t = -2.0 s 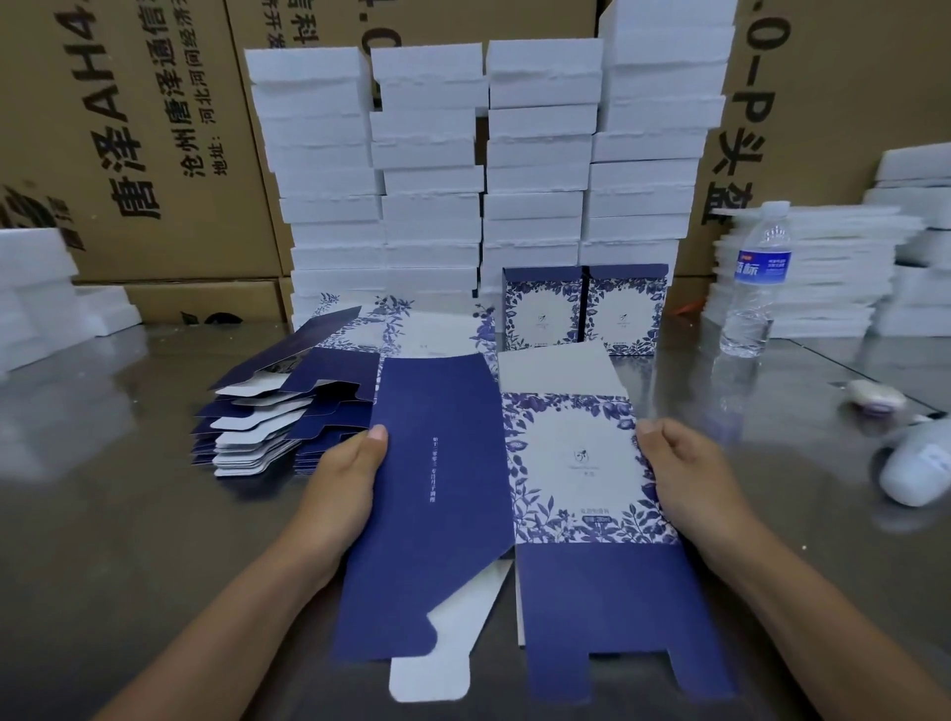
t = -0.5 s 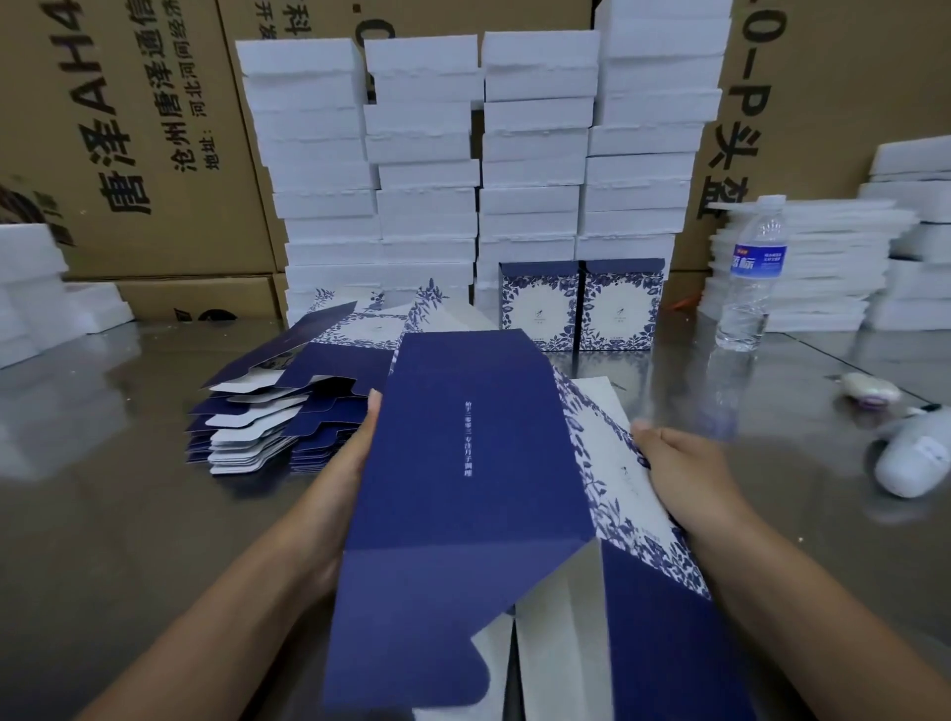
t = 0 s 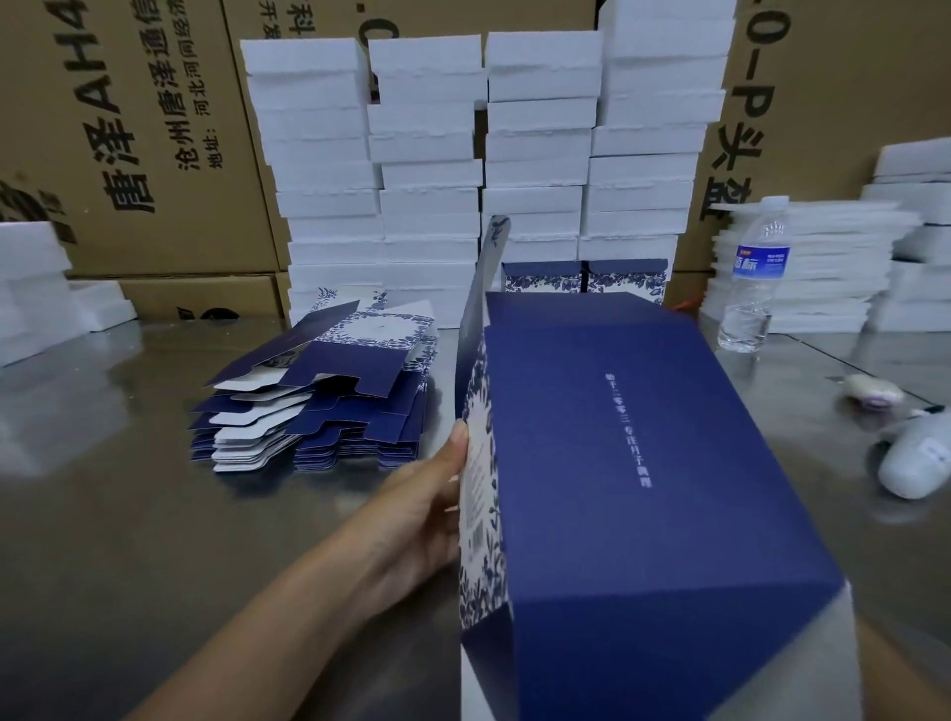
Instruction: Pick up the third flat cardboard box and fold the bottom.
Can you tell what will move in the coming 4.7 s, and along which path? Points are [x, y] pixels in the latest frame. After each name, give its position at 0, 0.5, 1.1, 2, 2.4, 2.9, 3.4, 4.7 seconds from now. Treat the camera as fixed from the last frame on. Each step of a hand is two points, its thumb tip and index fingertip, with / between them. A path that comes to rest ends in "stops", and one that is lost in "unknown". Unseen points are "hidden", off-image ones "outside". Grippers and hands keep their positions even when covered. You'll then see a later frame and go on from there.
blue floral cardboard box: [624, 476] [529, 492] [517, 496] [511, 448] [496, 433] [502, 408] [511, 386] [504, 408]
left hand: [481, 433]/[511, 459] [421, 420]/[429, 430] [369, 399]/[388, 433] [372, 403]/[389, 453] [358, 403]/[393, 444] [369, 400]/[404, 421] [380, 394]/[420, 422] [418, 407]/[446, 393]

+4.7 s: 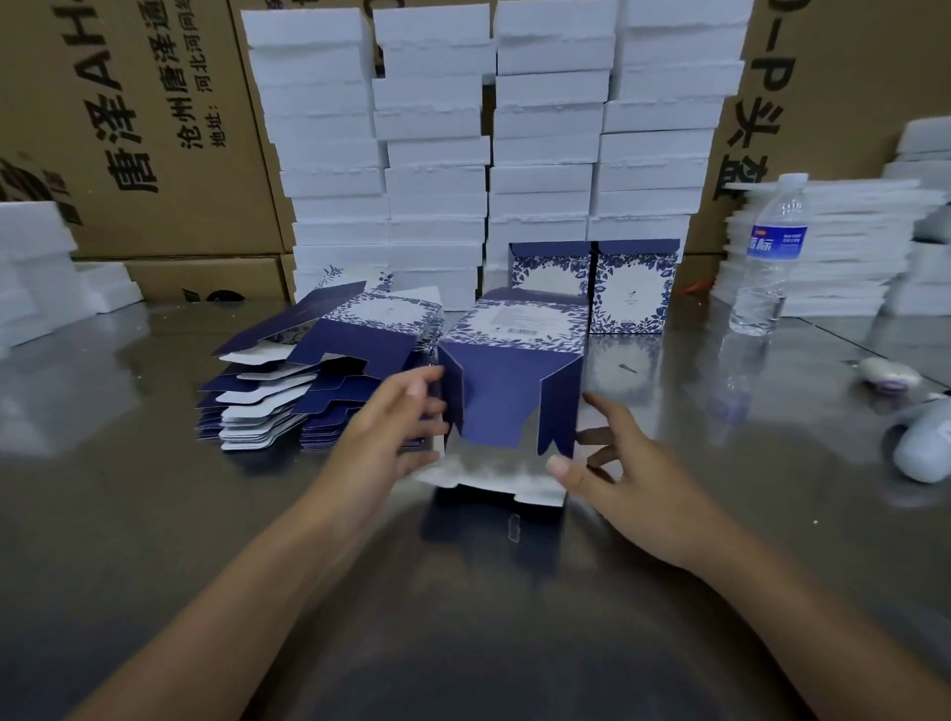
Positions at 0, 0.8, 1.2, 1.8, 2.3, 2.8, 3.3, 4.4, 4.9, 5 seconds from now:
blue floral cardboard box: [513, 387] [540, 382] [527, 373] [496, 388] [486, 379] [503, 372] [509, 347] [505, 368] stops
left hand: [425, 385]/[453, 372] [494, 470]/[483, 377] [464, 445]/[408, 349] [460, 415]/[433, 372] [426, 406]/[440, 405] [446, 415]/[452, 400] [474, 412]/[469, 466] [524, 439]/[528, 490] [463, 406]/[481, 467] [452, 406]/[450, 468]
right hand: [560, 462]/[575, 380] [597, 434]/[627, 335] [598, 407]/[591, 401] [585, 405]/[584, 442] [543, 431]/[561, 376] [569, 413]/[565, 460] [559, 399]/[559, 469] [518, 435]/[538, 494] [554, 420]/[575, 473] [562, 415]/[580, 484]

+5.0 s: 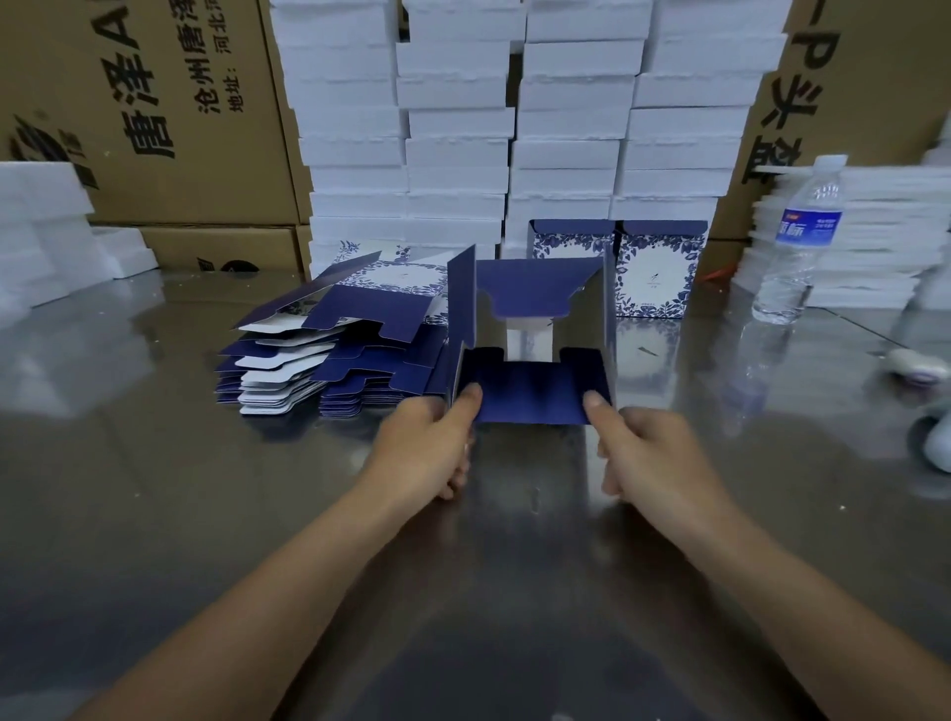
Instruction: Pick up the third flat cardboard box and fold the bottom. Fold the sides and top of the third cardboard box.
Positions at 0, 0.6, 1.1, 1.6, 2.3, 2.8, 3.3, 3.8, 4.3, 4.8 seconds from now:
blue floral cardboard box: [532, 339] [538, 375] [528, 381] [547, 386] [532, 381] [525, 378] [519, 373] [508, 372] [553, 381] [587, 395]
left hand: [476, 377]/[471, 439] [533, 407]/[463, 282] [496, 338]/[482, 327] [522, 370]/[504, 348] [497, 346]/[484, 338] [470, 325]/[475, 331] [442, 333]/[465, 329] [421, 321]/[450, 334] [533, 370]/[522, 315] [536, 399]/[496, 420]
right hand: [589, 389]/[604, 459] [558, 439]/[619, 300] [589, 390]/[606, 350] [612, 377]/[634, 422] [570, 418]/[624, 475] [560, 453]/[615, 487] [563, 447]/[614, 484] [549, 457]/[610, 479] [589, 398]/[597, 339] [656, 334]/[649, 349]

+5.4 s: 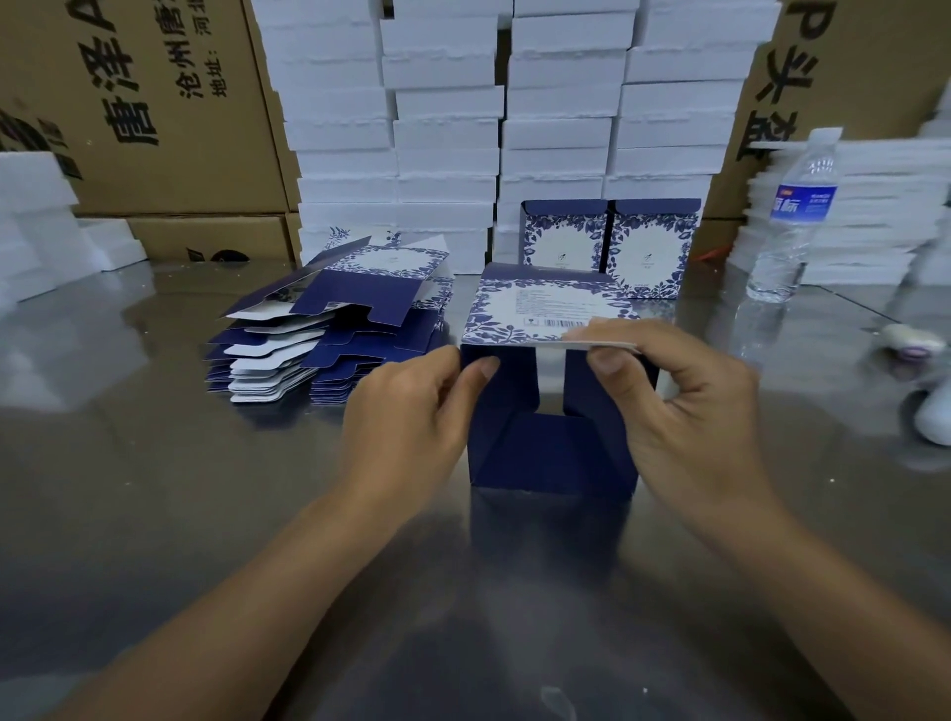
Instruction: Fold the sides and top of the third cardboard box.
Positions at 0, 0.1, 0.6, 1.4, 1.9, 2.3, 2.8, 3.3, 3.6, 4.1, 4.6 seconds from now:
blue floral cardboard box: [550, 375] [548, 374] [552, 373] [556, 372] [560, 370] [565, 374] [559, 374] [557, 374] [539, 392] stops
left hand: [490, 355]/[436, 404] [483, 355]/[434, 406] [493, 373]/[445, 426] [500, 418]/[458, 450] [500, 441]/[469, 453] [501, 455]/[473, 459] [541, 444]/[493, 292] [516, 356]/[530, 325] [531, 355]/[530, 347] [531, 353]/[533, 353] [511, 357]/[519, 355]
right hand: [590, 337]/[579, 326] [587, 339]/[570, 326] [587, 340]/[573, 317] [580, 335]/[575, 316] [612, 326]/[570, 330] [594, 340]/[586, 322] [575, 363]/[578, 337] [573, 359]/[588, 322] [572, 349]/[556, 336] [555, 361]/[547, 352] [557, 358]/[555, 342]

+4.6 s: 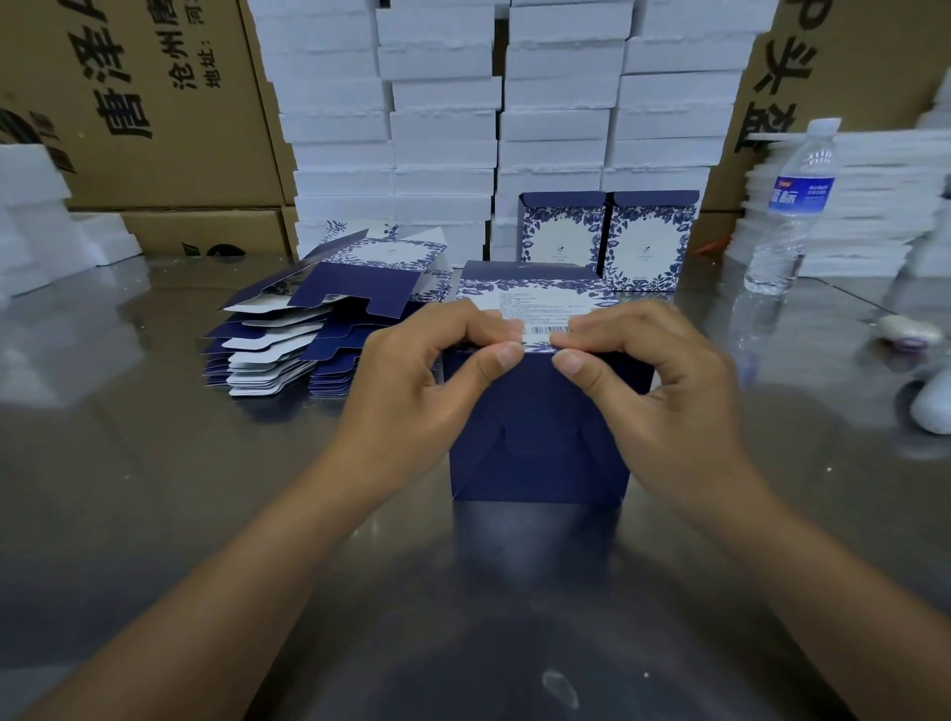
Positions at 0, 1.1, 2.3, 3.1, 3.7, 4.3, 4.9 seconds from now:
blue floral cardboard box: [538, 379] [541, 374] [533, 370] [552, 361] [506, 360] [509, 356] [586, 276]
left hand: [511, 346]/[519, 345] [468, 325]/[479, 313] [461, 324]/[468, 313] [521, 358]/[482, 264] [404, 281]/[421, 236] [386, 284]/[422, 262] [404, 304]/[402, 289]
right hand: [557, 348]/[555, 332] [592, 332]/[589, 312] [601, 344]/[590, 315] [567, 367]/[622, 289] [626, 313]/[630, 272] [591, 339]/[561, 341] [639, 284]/[661, 260]

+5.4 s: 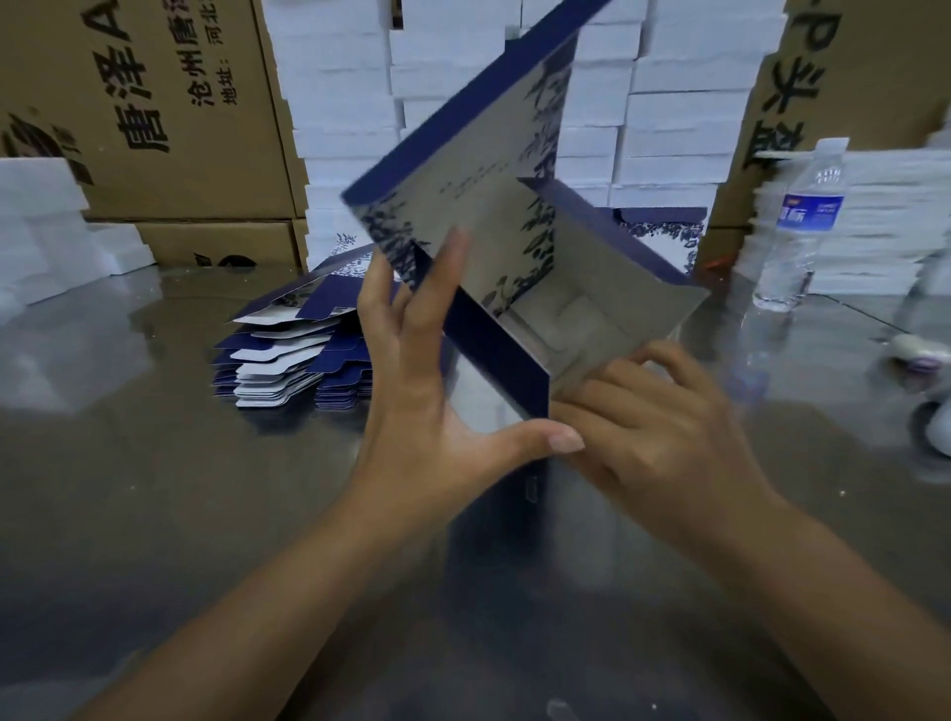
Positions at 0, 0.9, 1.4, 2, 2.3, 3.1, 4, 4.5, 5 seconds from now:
blue floral cardboard box: [535, 275] [574, 273] [561, 284] [471, 270] [467, 290] [539, 366] [538, 380] [541, 386] [543, 390]
left hand: [587, 427]/[481, 236] [569, 429]/[517, 278] [565, 429]/[479, 247] [532, 384]/[420, 222] [520, 359]/[386, 219] [515, 347]/[515, 358] [507, 333]/[499, 362] [478, 324]/[482, 359] [449, 313]/[466, 343]
right hand: [548, 386]/[556, 397] [520, 350]/[508, 349] [525, 370]/[523, 334] [575, 319]/[520, 285] [538, 371]/[539, 292] [547, 356]/[555, 385] [579, 349]/[588, 406] [577, 357]/[590, 422] [566, 370]/[582, 438]

